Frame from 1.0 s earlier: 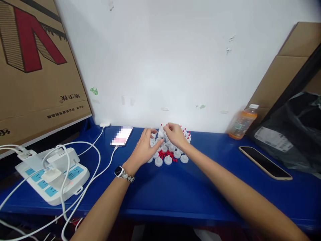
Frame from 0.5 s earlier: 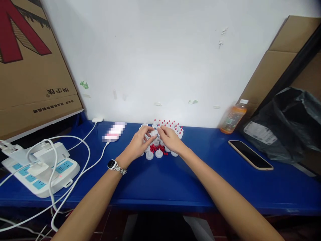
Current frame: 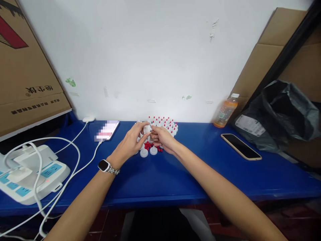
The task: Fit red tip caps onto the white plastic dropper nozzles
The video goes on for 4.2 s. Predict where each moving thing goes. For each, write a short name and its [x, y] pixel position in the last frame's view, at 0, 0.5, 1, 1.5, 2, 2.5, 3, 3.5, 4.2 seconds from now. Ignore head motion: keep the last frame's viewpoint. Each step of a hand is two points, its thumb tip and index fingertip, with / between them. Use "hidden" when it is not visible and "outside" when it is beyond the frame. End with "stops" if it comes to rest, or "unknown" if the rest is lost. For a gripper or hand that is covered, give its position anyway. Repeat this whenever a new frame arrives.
white plastic dropper nozzle: [147, 129] [144, 132] [135, 124] [144, 131] [144, 123] [145, 118] hidden hidden hidden
left hand: [150, 134]/[151, 125] [144, 123]/[141, 138] [139, 125]/[140, 124] [148, 134]/[144, 128] [145, 138]/[141, 135] [147, 139]/[143, 137] [143, 135]/[141, 134] [151, 135]/[151, 124] [146, 134]/[148, 127]
right hand: [150, 125]/[157, 133] [148, 127]/[152, 137] [155, 124]/[161, 134] [146, 129]/[148, 130] [145, 118]/[144, 118] [145, 116]/[145, 116] [149, 113]/[149, 114] [149, 126]/[153, 133] [151, 139]/[152, 139]

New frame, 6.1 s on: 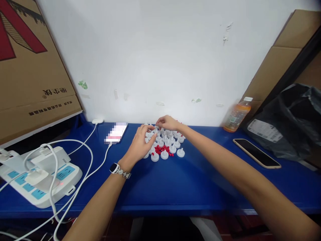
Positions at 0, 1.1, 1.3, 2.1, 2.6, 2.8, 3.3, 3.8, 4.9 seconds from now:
white plastic dropper nozzle: hidden [164, 134] [163, 133] [157, 135] [162, 126] [162, 128] [163, 123] hidden hidden
left hand: [156, 134]/[156, 130] [165, 138]/[167, 131] [165, 137]/[167, 131] [162, 138]/[159, 130] [157, 137]/[156, 136] [157, 137]/[155, 138] [159, 138]/[157, 139] [163, 138]/[160, 129] [163, 138]/[161, 132]
right hand: [159, 124]/[157, 125] [166, 127]/[170, 137] [165, 127]/[170, 137] [162, 132]/[162, 133] [163, 124]/[162, 124] [161, 125]/[161, 126] [163, 121]/[163, 119] [164, 126]/[167, 128] [164, 138]/[164, 138]

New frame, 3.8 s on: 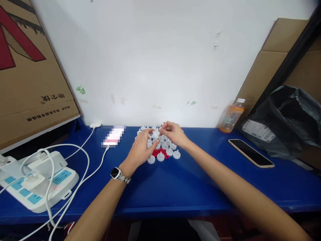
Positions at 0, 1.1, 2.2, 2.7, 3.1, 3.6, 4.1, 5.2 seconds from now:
white plastic dropper nozzle: [155, 135] [154, 138] [161, 128] hidden hidden hidden hidden hidden
left hand: [158, 141]/[155, 132] [158, 141]/[156, 135] [155, 140]/[154, 140] [165, 136]/[164, 132] [159, 134]/[158, 128] [161, 140]/[160, 129] [154, 137]/[154, 137] [162, 138]/[160, 129]
right hand: [159, 129]/[162, 131] [159, 141]/[159, 141] [162, 126]/[162, 125] [163, 130]/[166, 134] [169, 124]/[172, 136] [160, 132]/[160, 133] [163, 126]/[162, 126] [166, 123]/[167, 128]

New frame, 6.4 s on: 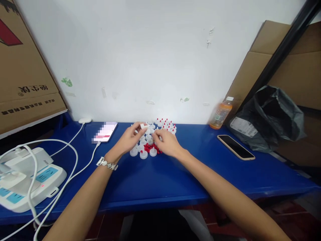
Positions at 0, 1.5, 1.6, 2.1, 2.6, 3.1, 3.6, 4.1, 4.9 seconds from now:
white plastic dropper nozzle: [143, 127] [158, 122] [160, 120] hidden hidden hidden hidden hidden hidden
white plastic dropper nozzle: hidden hidden hidden [156, 129] [148, 130] [156, 125] [157, 122] hidden hidden
left hand: [145, 127]/[147, 126] [155, 126]/[154, 130] [154, 127]/[152, 128] [158, 136]/[158, 127] [150, 133]/[148, 126] [152, 135]/[149, 128] [150, 136]/[149, 136] [150, 134]/[150, 131] [155, 134]/[156, 127]
right hand: [154, 133]/[157, 141] [160, 119]/[160, 120] [160, 116]/[161, 117] [158, 127]/[160, 135] [154, 140]/[155, 141] [158, 123]/[159, 124] [158, 119]/[157, 120] [157, 116]/[156, 117] [156, 124]/[162, 134]

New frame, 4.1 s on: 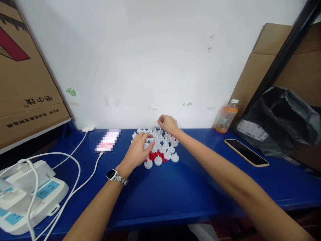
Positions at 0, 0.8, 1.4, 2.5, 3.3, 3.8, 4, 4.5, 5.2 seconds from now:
white plastic dropper nozzle: hidden [158, 138] [158, 139] [172, 138] hidden hidden hidden hidden hidden
white plastic dropper nozzle: hidden hidden hidden hidden [161, 137] [155, 137] [162, 141] [175, 143] hidden
left hand: [154, 142]/[153, 139] [160, 142]/[160, 135] [160, 144]/[159, 136] [168, 140]/[167, 135] [164, 140]/[164, 134] [159, 140]/[157, 135] [167, 142]/[165, 136] [172, 137]/[171, 137] [168, 141]/[166, 132]
right hand: [160, 122]/[159, 123] [160, 131]/[167, 142] [162, 141]/[160, 139] [171, 136]/[173, 138] [163, 131]/[172, 140] [162, 139]/[162, 144] [166, 137]/[167, 138] [176, 143]/[174, 141] [169, 131]/[170, 133]

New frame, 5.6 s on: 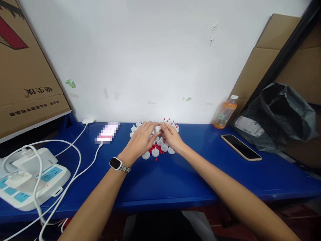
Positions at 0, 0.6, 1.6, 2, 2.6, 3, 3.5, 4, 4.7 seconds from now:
white plastic dropper nozzle: [157, 129] [148, 128] [149, 132] [160, 129] [166, 135] hidden hidden hidden hidden
small red tip cap: [156, 159] [156, 159] [155, 141] [162, 124] hidden hidden hidden hidden hidden
left hand: [159, 133]/[162, 126] [151, 128]/[150, 126] [153, 135]/[152, 129] [158, 138]/[156, 131] [154, 137]/[155, 136] [148, 134]/[149, 135] [144, 133]/[146, 133] [148, 134]/[149, 136] [161, 130]/[160, 132]
right hand: [160, 123]/[163, 132] [156, 140]/[159, 140] [156, 141]/[156, 141] [163, 127]/[163, 128] [164, 134]/[165, 135] [155, 137]/[155, 136] [145, 150]/[146, 151] [158, 134]/[160, 137] [166, 127]/[167, 126]

